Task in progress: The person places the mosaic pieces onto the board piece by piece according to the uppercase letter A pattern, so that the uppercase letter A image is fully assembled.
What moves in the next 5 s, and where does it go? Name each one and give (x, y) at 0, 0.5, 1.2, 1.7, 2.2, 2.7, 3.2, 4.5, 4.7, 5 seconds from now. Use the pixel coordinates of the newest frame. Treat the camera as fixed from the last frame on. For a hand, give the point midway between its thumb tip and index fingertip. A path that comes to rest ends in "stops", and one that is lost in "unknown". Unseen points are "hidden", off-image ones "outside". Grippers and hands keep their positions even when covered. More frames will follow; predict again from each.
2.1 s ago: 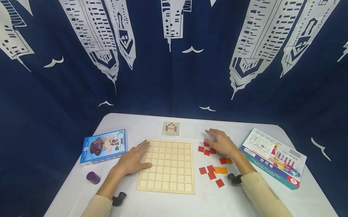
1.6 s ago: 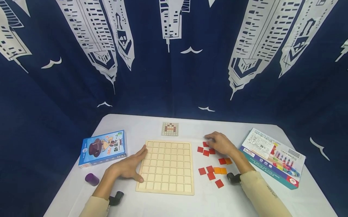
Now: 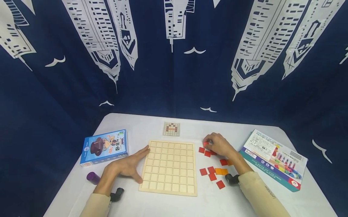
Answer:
red square mosaic tile: (206, 143) (204, 144) (192, 144) (182, 144) (176, 145) (173, 145) stops
right hand: (208, 145) (207, 143) (195, 141) (185, 142) (179, 142) (176, 142) stops

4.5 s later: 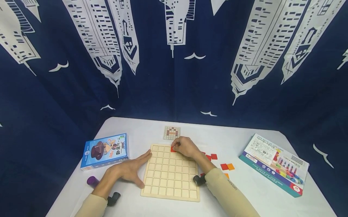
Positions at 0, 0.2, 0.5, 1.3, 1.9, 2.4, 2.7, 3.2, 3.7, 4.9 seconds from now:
right hand: (176, 148) (176, 148) (176, 148) (186, 148) (204, 152) (205, 154) (205, 154) (205, 154) (205, 154) (201, 151)

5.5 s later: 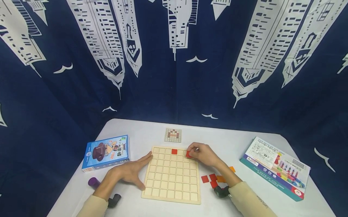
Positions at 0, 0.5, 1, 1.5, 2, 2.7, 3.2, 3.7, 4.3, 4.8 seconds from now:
red square mosaic tile: (189, 154) (182, 155) (178, 156) (172, 157) (169, 156) stops
right hand: (192, 153) (186, 153) (183, 154) (176, 155) (174, 154) (171, 156) stops

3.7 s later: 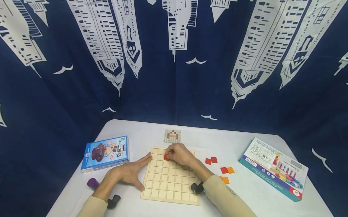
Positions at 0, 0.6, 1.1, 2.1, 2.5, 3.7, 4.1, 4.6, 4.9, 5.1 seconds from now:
right hand: (170, 156) (170, 155) (170, 156) (170, 156) (171, 154) (212, 155) (216, 159) stops

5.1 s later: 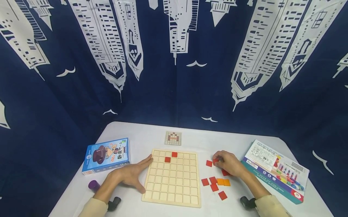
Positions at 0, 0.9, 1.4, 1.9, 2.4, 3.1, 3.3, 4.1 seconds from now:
red square mosaic tile: (215, 161) (212, 162) (201, 161) (191, 159) (185, 158) (181, 160) stops
right hand: (217, 162) (214, 161) (204, 159) (193, 157) (189, 156) (185, 157) stops

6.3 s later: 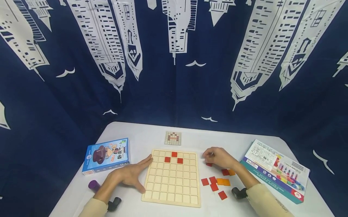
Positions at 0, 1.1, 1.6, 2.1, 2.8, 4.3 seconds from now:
red square mosaic tile: (209, 164) (209, 163) (209, 161) (208, 161) (203, 160) (175, 161)
right hand: (208, 159) (211, 163) (211, 162) (210, 161) (206, 158) (179, 158)

